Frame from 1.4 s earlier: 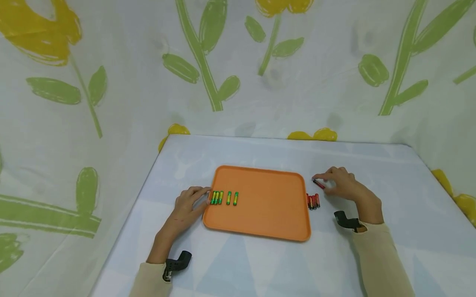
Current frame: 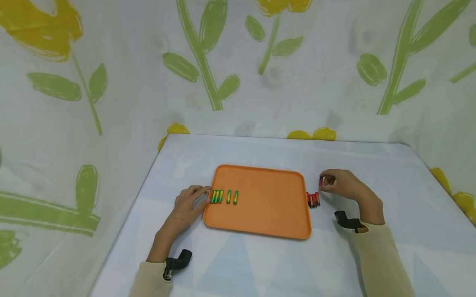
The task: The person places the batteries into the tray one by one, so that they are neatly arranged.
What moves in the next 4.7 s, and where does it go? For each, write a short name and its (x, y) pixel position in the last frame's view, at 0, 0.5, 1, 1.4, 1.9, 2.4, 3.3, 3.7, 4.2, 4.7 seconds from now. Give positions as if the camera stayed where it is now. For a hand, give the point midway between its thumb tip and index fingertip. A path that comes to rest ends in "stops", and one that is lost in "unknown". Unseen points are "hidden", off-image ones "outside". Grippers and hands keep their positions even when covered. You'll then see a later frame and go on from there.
red and black battery: (321, 182) (305, 176) (274, 184) (257, 189) (247, 194) (242, 195) stops
right hand: (319, 185) (303, 179) (272, 188) (255, 194) (244, 198) (239, 199) (239, 200) (269, 195) (308, 195) (310, 203)

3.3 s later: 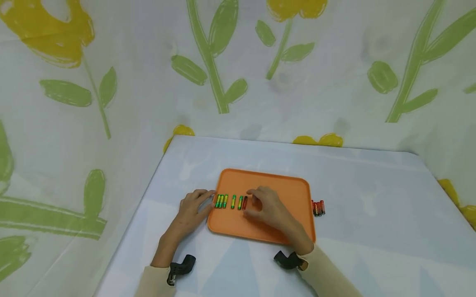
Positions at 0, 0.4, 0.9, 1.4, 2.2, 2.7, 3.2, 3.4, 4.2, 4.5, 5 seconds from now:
red and black battery: (316, 209) (316, 209) (316, 209) (318, 207) (291, 202) (264, 205) (254, 203) (253, 202) stops
right hand: (244, 206) (275, 202) (314, 203) (316, 210) (290, 208) (262, 208) (252, 206) (250, 206) (254, 202) (280, 197) (313, 201)

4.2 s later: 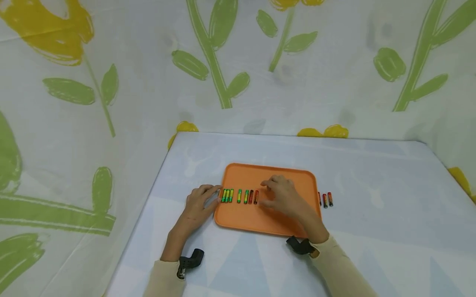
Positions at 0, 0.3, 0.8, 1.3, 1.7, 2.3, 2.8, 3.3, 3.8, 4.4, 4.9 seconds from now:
red and black battery: (320, 198) (320, 198) (320, 198) (323, 197) (316, 190) (285, 193) (271, 194) (263, 198) (260, 198) stops
right hand: (259, 197) (285, 191) (318, 194) (320, 200) (314, 194) (285, 197) (270, 199) (262, 202) (259, 201) (258, 201) (278, 190)

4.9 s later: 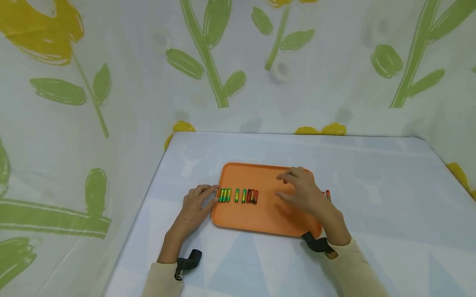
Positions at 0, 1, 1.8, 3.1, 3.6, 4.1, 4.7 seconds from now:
red and black battery: (323, 198) (323, 198) (323, 204) (299, 193) (277, 197) (267, 199) (261, 198)
right hand: (275, 189) (319, 198) (321, 198) (299, 198) (277, 202) (266, 203) (260, 202)

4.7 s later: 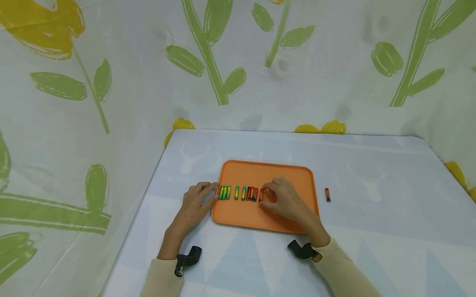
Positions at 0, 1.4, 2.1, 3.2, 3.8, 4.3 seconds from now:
red and black battery: (328, 195) (328, 195) (324, 186) (280, 194) (272, 196) (270, 197)
right hand: (259, 199) (327, 192) (323, 190) (278, 197) (270, 200) (268, 200)

